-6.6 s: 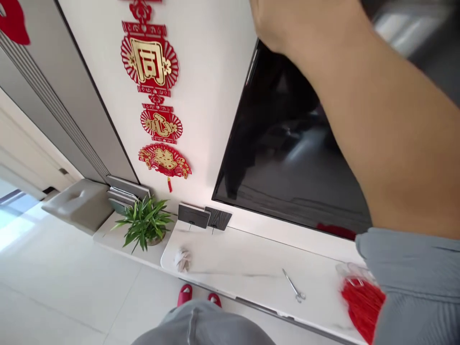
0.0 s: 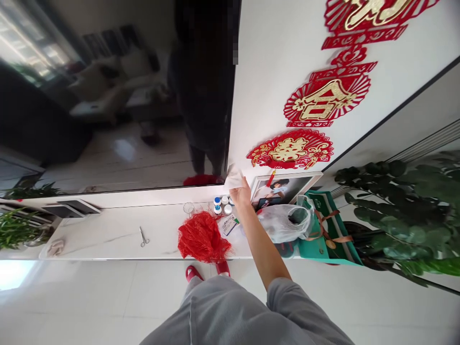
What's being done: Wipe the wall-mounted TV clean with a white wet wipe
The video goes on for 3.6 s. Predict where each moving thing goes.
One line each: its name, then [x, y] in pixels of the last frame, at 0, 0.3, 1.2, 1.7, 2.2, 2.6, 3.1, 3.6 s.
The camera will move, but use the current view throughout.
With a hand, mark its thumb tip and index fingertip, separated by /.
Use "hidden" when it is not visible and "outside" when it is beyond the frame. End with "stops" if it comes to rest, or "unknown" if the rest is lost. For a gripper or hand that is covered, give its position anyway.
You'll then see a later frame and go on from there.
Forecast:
white wet wipe: [234, 177] [233, 178] [230, 188] [211, 230] [186, 242] [190, 235] [176, 230] [168, 239]
right hand: [243, 175]/[237, 171] [241, 174]/[240, 169] [243, 181]/[233, 179] [225, 210]/[222, 207] [192, 239]/[194, 238] [207, 226]/[209, 234] [213, 219]/[204, 213] [198, 239]/[189, 230]

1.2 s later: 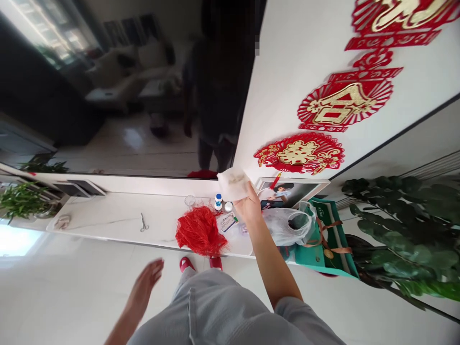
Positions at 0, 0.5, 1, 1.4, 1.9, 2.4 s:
white wet wipe: [234, 184] [211, 220] [186, 228] [191, 221] [178, 215] [170, 222]
left hand: [161, 245]/[166, 247] [200, 213]/[199, 214] [188, 221]/[179, 226] [178, 215]/[176, 219] [156, 197]/[158, 195] [167, 190]/[170, 188]
right hand: [247, 178]/[238, 176] [227, 203]/[224, 201] [192, 226]/[193, 226] [207, 215]/[209, 223] [214, 209]/[206, 204] [198, 225]/[190, 217]

